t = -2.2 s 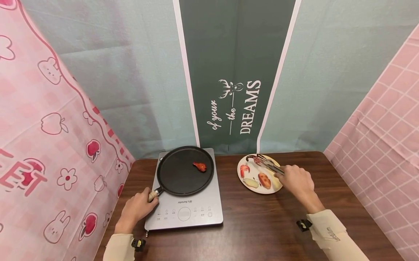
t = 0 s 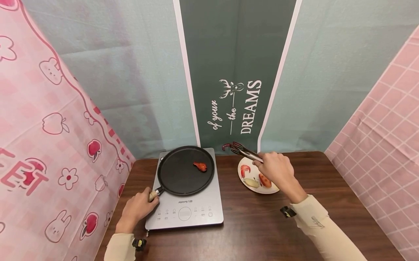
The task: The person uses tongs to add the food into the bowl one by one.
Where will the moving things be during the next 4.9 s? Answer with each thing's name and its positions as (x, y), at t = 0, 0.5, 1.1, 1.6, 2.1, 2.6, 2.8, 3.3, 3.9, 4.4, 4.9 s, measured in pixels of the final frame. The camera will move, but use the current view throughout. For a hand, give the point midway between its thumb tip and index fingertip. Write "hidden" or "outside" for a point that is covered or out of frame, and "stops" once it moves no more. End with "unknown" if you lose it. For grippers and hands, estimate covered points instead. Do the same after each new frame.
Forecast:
metal tongs: (247, 153) (241, 153) (233, 154) (227, 156) (221, 159) (214, 163) (211, 165) (207, 170) (204, 175) (203, 178) (203, 179)
dark red octopus tentacle: (227, 146) (220, 145) (213, 146) (206, 150) (200, 153) (193, 158) (190, 160) (187, 167) (184, 173) stops
right hand: (262, 163) (255, 162) (248, 163) (241, 166) (236, 168) (229, 171) (226, 173) (221, 177) (218, 182) (218, 185) (217, 186)

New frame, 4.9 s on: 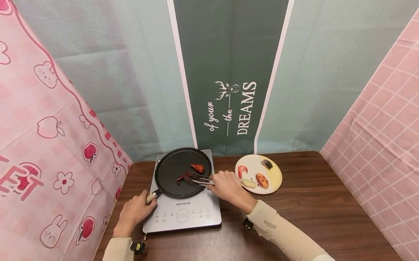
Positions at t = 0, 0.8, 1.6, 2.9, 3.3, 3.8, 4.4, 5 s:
metal tongs: (200, 180) (202, 180) (213, 175) (246, 170) (257, 171) (269, 174) (276, 178) (278, 182)
right hand: (214, 187) (214, 189) (228, 183) (260, 178) (269, 178) (282, 182) (290, 186) (292, 191)

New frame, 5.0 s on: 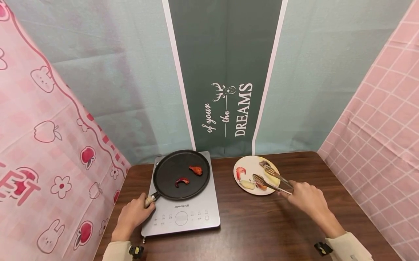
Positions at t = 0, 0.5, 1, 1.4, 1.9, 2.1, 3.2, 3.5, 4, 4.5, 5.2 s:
orange-brown chicken wing: (260, 183) (260, 183) (260, 183) (260, 183) (260, 182) (260, 181) (262, 181) (262, 179) (262, 176) (259, 172) (256, 168)

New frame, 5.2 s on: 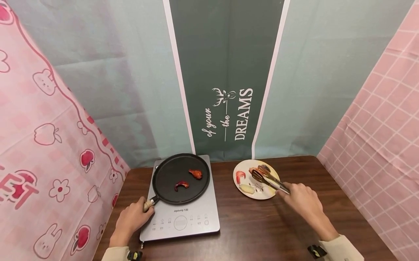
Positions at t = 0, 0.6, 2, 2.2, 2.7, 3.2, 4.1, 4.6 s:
metal tongs: (272, 181) (272, 177) (270, 173) (268, 171) (264, 168) (262, 167) (255, 165) (251, 164)
orange-brown chicken wing: (257, 172) (255, 168) (254, 166) (252, 164) (248, 161) (246, 159) (239, 157) (234, 156)
right hand: (286, 190) (285, 187) (283, 181) (281, 179) (278, 176) (275, 174) (267, 172) (263, 174)

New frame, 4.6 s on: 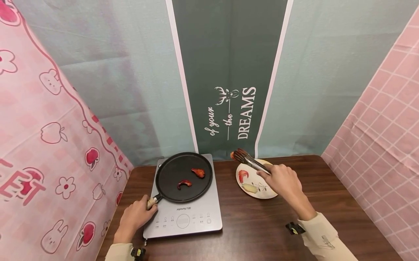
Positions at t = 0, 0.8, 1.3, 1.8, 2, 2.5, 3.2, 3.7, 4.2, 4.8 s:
metal tongs: (253, 163) (244, 163) (241, 162) (236, 163) (235, 163) (230, 163) (223, 164) (219, 165) (214, 169) (214, 175)
orange-brown chicken wing: (237, 155) (228, 155) (225, 155) (221, 156) (220, 156) (214, 156) (207, 158) (203, 160) (198, 163) (198, 171)
right hand: (266, 173) (258, 173) (253, 173) (249, 175) (248, 175) (243, 175) (235, 174) (231, 176) (226, 178) (226, 184)

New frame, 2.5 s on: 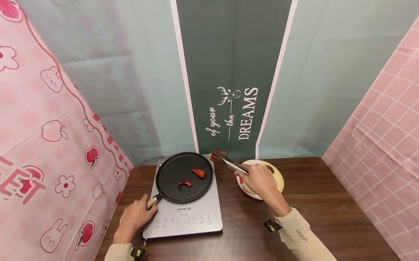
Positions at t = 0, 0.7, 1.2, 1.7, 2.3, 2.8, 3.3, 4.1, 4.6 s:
metal tongs: (231, 164) (224, 165) (221, 166) (215, 169) (215, 175) (216, 181) stops
orange-brown chicken wing: (215, 157) (209, 158) (204, 160) (199, 163) (199, 171) (199, 178) (200, 181) stops
right hand: (244, 176) (237, 175) (232, 176) (227, 178) (227, 185) (227, 189) stops

